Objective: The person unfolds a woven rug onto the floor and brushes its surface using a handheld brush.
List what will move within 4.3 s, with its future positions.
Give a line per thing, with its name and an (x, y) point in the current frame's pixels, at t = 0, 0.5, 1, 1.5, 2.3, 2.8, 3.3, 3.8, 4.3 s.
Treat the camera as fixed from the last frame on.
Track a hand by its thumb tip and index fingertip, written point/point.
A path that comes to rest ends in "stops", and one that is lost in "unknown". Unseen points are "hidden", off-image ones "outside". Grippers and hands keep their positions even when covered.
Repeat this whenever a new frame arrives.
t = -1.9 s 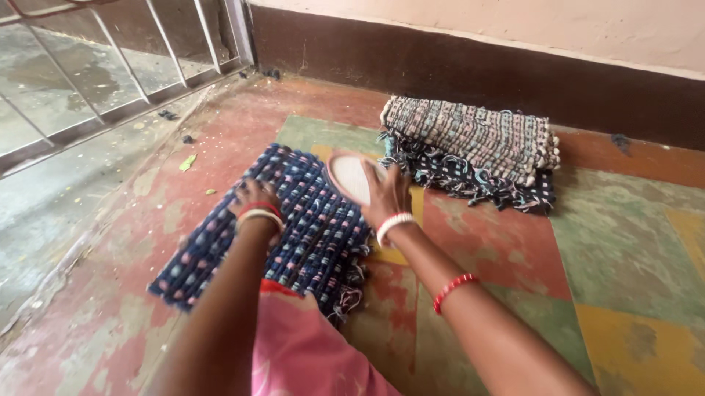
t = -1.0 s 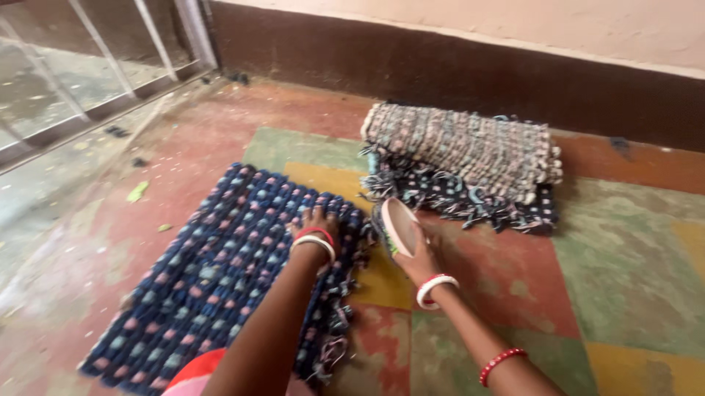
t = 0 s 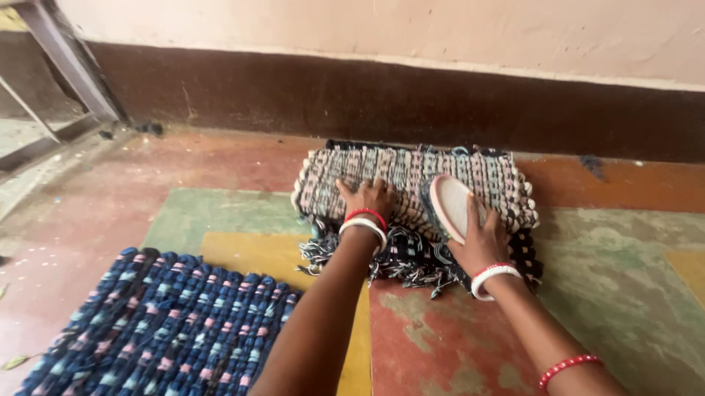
oval scrub brush: (451, 207) (495, 250) (494, 299) (535, 371) outside outside outside (659, 387) outside
beige woven rug: (413, 187) (429, 259) (437, 302) (462, 374) outside outside outside outside outside
left hand: (385, 195)/(390, 185) (415, 287)/(413, 285) (440, 346)/(430, 336) outside/(424, 393) outside outside outside outside outside
right hand: (452, 245)/(473, 195) (500, 287)/(521, 239) (499, 337)/(520, 288) outside/(549, 367) outside outside outside outside outside

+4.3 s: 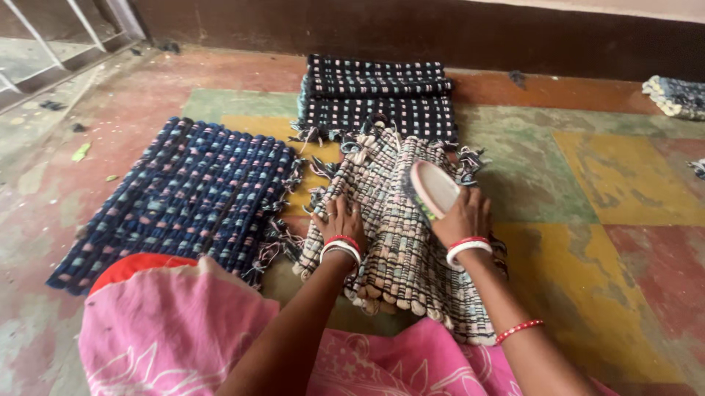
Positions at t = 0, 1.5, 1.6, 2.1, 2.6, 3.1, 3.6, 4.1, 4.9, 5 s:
oval scrub brush: (432, 191) (412, 189) (407, 197) (448, 206) (438, 219) (425, 219) (431, 204) (362, 214) (379, 193) (428, 193)
beige woven rug: (402, 231) (412, 224) (415, 225) (455, 231) (456, 240) stops
left hand: (356, 224)/(353, 196) (373, 220)/(374, 200) (367, 215)/(368, 199) (362, 217)/(357, 199) (358, 235)/(352, 207) (347, 224)/(342, 207) (338, 220)/(337, 209) (341, 224)/(335, 207) (341, 217)/(334, 208) (343, 216)/(334, 209)
right hand: (436, 218)/(462, 189) (413, 218)/(439, 193) (411, 223)/(434, 196) (453, 230)/(474, 202) (448, 243)/(469, 219) (417, 238)/(434, 202) (417, 219)/(433, 194) (354, 237)/(360, 202) (370, 215)/(380, 191) (411, 205)/(429, 185)

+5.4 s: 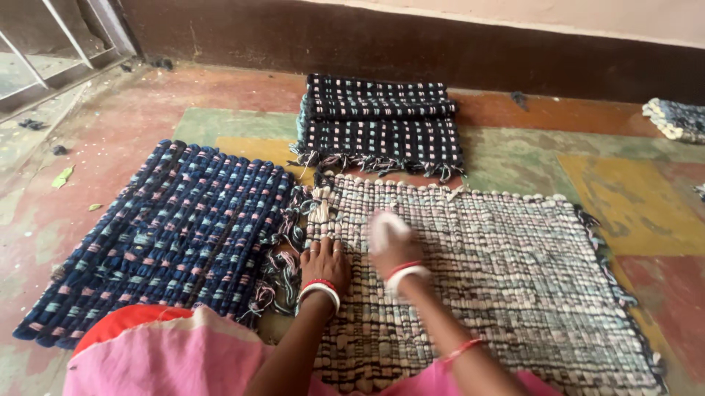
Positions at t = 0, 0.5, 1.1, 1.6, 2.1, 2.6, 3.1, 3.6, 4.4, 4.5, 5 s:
oval scrub brush: (388, 234) (483, 228) (449, 204) (352, 193) (387, 199) (411, 195) (368, 189) (335, 202) (372, 220) (405, 217) (446, 221)
left hand: (343, 258)/(336, 247) (347, 237)/(334, 215) (339, 231)/(322, 219) (338, 236)/(322, 219) (333, 233)/(318, 227) (330, 234)/(318, 222) (318, 231)/(316, 224) (318, 235)/(313, 228) (345, 249)/(321, 228) (343, 249)/(325, 227) (341, 234)/(327, 214)
right hand: (372, 250)/(392, 223) (462, 240)/(489, 218) (433, 218)/(452, 194) (340, 215)/(347, 189) (370, 208)/(387, 192) (398, 210)/(414, 186) (357, 206)/(369, 184) (329, 222)/(336, 195) (358, 243)/(368, 212) (390, 237)/(404, 210) (433, 242)/(447, 213)

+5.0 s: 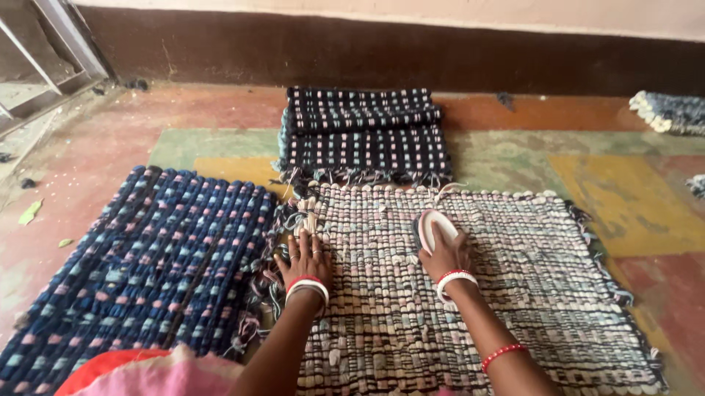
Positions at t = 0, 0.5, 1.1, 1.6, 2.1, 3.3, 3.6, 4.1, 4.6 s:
oval scrub brush: (435, 232) (432, 245) (478, 245) (467, 244) (347, 271) (429, 262) (373, 281) (378, 303) (453, 306)
beige woven rug: (460, 280) (460, 280) (460, 280) (460, 280) (460, 280) (468, 268) (472, 274) (481, 290) (469, 285)
left hand: (329, 251)/(314, 231) (330, 261)/(314, 236) (326, 268)/(313, 245) (330, 269)/(316, 245) (321, 278)/(306, 251) (329, 275)/(316, 251) (330, 295)/(322, 292) (317, 300)/(310, 275) (334, 321)/(334, 292)
right hand: (424, 254)/(436, 223) (410, 252)/(424, 224) (462, 262)/(482, 235) (452, 262)/(469, 233) (341, 299)/(343, 258) (421, 276)/(443, 248) (361, 308)/(373, 271) (364, 327)/(383, 288) (437, 331)/(461, 286)

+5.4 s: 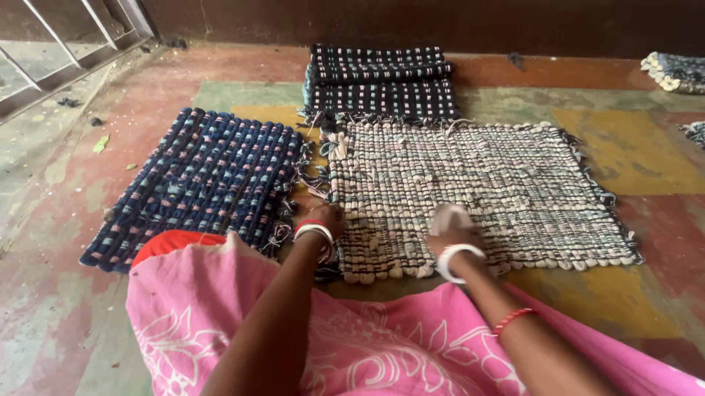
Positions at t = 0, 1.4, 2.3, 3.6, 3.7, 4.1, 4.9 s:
oval scrub brush: (453, 223) (475, 189) (396, 198) (442, 217) (444, 217) (387, 220) (441, 221)
left hand: (337, 224)/(340, 216) (335, 210)/(327, 190) (349, 207)/(346, 191) (357, 235)/(351, 208) (360, 238)/(352, 208) (350, 229)/(352, 205) (336, 222)/(340, 209)
right hand: (426, 233)/(443, 214) (454, 203)/(475, 179) (386, 219)/(410, 199) (425, 237)/(447, 201) (426, 233)/(453, 201) (383, 231)/(379, 207) (435, 244)/(442, 210)

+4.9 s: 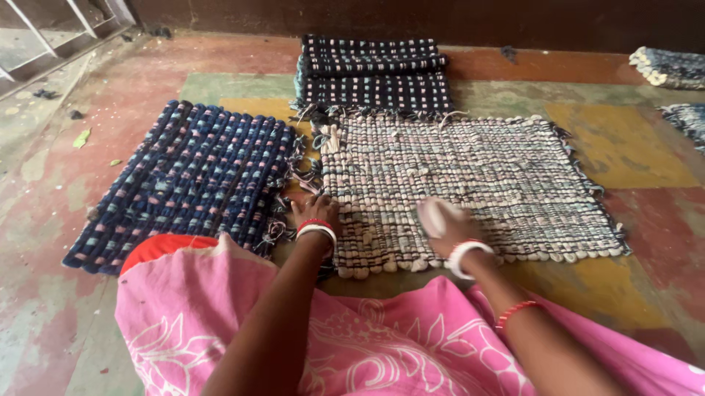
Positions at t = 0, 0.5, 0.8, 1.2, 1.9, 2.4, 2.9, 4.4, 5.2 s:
oval scrub brush: (439, 219) (384, 209) (467, 193) (401, 185) (420, 170) (498, 183) (414, 167) (402, 136) (430, 137)
beige woven rug: (457, 187) (457, 187) (457, 187) (457, 187) (447, 188) (433, 196) stops
left hand: (334, 220)/(337, 207) (346, 223)/(346, 197) (342, 208)/(349, 199) (359, 200)/(356, 187) (382, 202)/(387, 182) (364, 209)/(359, 192) (359, 207)/(357, 191) (342, 178)/(329, 164) (342, 179)/(328, 163)
right hand: (433, 243)/(440, 208) (381, 228)/(394, 206) (452, 212)/(467, 183) (394, 199)/(400, 183) (401, 188)/(420, 160) (479, 193)/(504, 169) (407, 182)/(414, 175) (392, 148)/(404, 140) (411, 153)/(422, 130)

